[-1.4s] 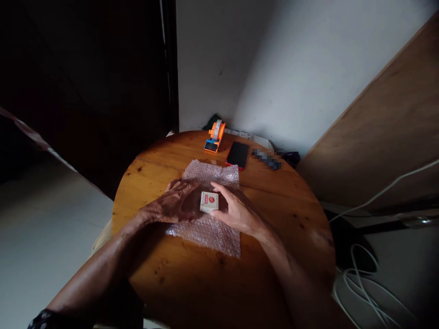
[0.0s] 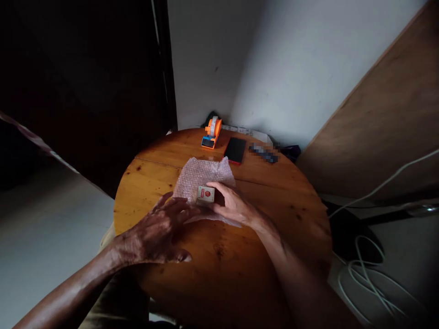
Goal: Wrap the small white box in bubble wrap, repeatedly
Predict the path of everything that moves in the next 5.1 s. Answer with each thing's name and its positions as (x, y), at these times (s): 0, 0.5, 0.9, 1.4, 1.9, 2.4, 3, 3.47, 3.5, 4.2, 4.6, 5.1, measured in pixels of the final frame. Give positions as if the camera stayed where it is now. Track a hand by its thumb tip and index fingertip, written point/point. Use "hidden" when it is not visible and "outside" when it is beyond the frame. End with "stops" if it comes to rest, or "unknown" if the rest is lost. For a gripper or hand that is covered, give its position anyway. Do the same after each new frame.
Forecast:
pinkish bubble wrap sheet: (206, 190) (210, 185) (209, 185) (209, 188) (207, 187) (206, 187) (199, 185) (196, 187) (196, 187) (206, 182) (212, 182) (201, 186)
left hand: (189, 250)/(204, 212) (205, 195)/(204, 196) (209, 193)/(205, 194) (208, 193)/(203, 193) (203, 190)/(202, 189) (202, 190)/(203, 189) (192, 190)/(196, 182) (178, 195)/(173, 182) (177, 196)/(171, 185) (199, 191)/(193, 193) (204, 201)/(209, 197) (190, 190)/(185, 183)

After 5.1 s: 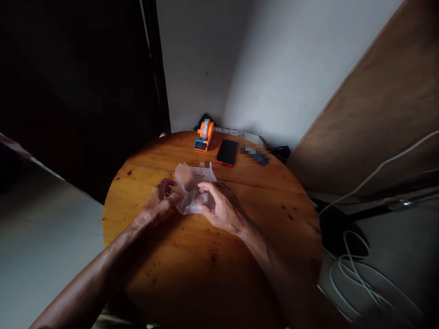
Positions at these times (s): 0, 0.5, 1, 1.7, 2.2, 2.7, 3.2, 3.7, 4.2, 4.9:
pinkish bubble wrap sheet: (193, 189) (191, 185) (197, 184) (199, 183) (201, 184) (208, 190) (210, 191) (209, 190) (203, 187) (202, 186)
left hand: (182, 194)/(178, 187) (178, 194)/(177, 192) (190, 193)/(185, 190) (188, 192)/(184, 187) (196, 196)/(193, 191) (196, 205)/(202, 200) (199, 209)/(207, 206) (198, 212)/(208, 205) (201, 210)/(210, 206) (201, 210)/(206, 197)
right hand: (203, 204)/(197, 189) (187, 211)/(188, 205) (192, 210)/(192, 204) (192, 207)/(192, 196) (195, 205)/(194, 198) (215, 206)/(206, 183) (220, 192)/(224, 182) (218, 192)/(219, 175) (206, 190)/(209, 178) (209, 197)/(206, 177)

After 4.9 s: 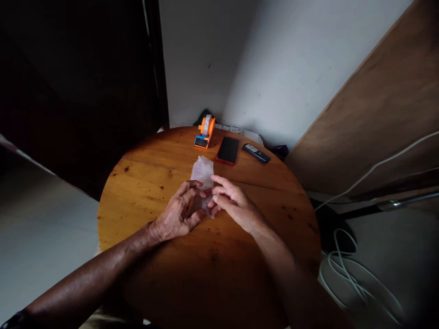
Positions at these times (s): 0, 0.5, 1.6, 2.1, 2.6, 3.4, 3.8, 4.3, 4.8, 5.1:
pinkish bubble wrap sheet: (204, 185) (204, 183) (203, 186) (203, 185) (204, 184) (205, 181) (203, 186) (198, 194) (198, 203) (196, 204)
left hand: (202, 210)/(208, 196) (207, 207)/(207, 202) (204, 203)/(212, 196) (204, 202)/(209, 199) (204, 202)/(210, 199) (204, 202)/(210, 195) (203, 201)/(207, 194) (201, 199)/(190, 176) (198, 205)/(197, 200) (192, 216)/(197, 200)
right hand: (211, 196)/(207, 175) (211, 196)/(206, 173) (214, 189)/(205, 174) (221, 182)/(213, 174) (205, 170)/(212, 164) (205, 168)/(207, 166) (204, 175)/(205, 174) (207, 190)/(199, 190) (202, 206)/(198, 211) (202, 207)/(197, 214)

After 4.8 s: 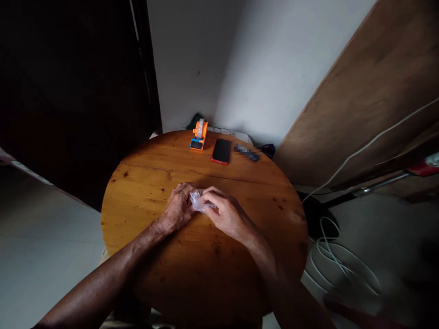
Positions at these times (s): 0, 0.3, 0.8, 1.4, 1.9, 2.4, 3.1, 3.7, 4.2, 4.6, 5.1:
pinkish bubble wrap sheet: (199, 201) (197, 202) (197, 205) (196, 207) (195, 203) (196, 205) stops
left hand: (199, 203)/(198, 199) (194, 214)/(198, 199) (198, 206)/(195, 200) (199, 208)/(201, 195) (196, 201)/(195, 184) (199, 205)/(195, 180) (199, 203)/(195, 178) (197, 200)/(193, 180) (194, 198)/(195, 186) stops
right hand: (204, 203)/(200, 208) (203, 205)/(199, 211) (202, 204)/(198, 201) (200, 210)/(196, 193) (200, 200)/(198, 183) (200, 188)/(200, 182) (202, 190)/(199, 182) (202, 193)/(197, 186) (201, 199)/(189, 195) (200, 204)/(185, 200) (207, 194)/(203, 180)

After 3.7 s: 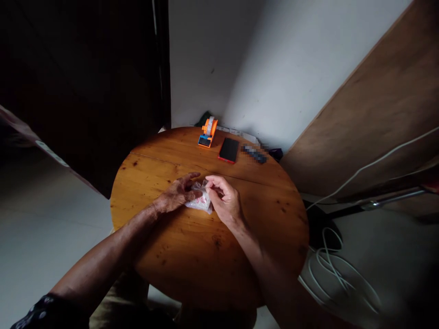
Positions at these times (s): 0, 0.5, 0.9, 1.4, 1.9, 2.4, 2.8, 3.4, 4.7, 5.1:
left hand: (204, 193)/(201, 174) (201, 191)/(203, 181) (200, 191)/(201, 179) (202, 190)/(201, 178) (202, 190)/(202, 181) (202, 191)/(201, 180) (202, 191)/(202, 183) (201, 191)/(203, 190) (195, 195)/(202, 184) (201, 194)/(201, 196)
right hand: (209, 187)/(205, 180) (208, 192)/(197, 188) (206, 197)/(192, 192) (213, 189)/(211, 175) (203, 206)/(201, 182) (209, 200)/(201, 187) (208, 197)/(203, 188) (208, 189)/(202, 193) (201, 204)/(199, 178) (201, 204)/(198, 178)

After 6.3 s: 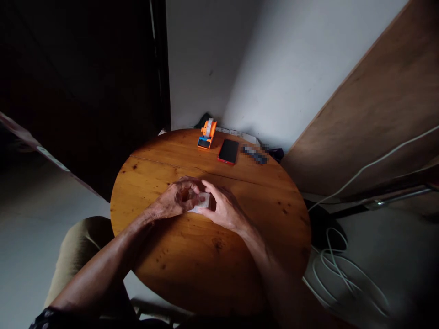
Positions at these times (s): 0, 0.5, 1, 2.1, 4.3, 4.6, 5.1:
left hand: (201, 199)/(200, 197) (200, 194)/(198, 197) (198, 203)/(202, 194) (198, 194)/(204, 192) (187, 192)/(195, 181) (192, 201)/(199, 183) (197, 207)/(205, 185)

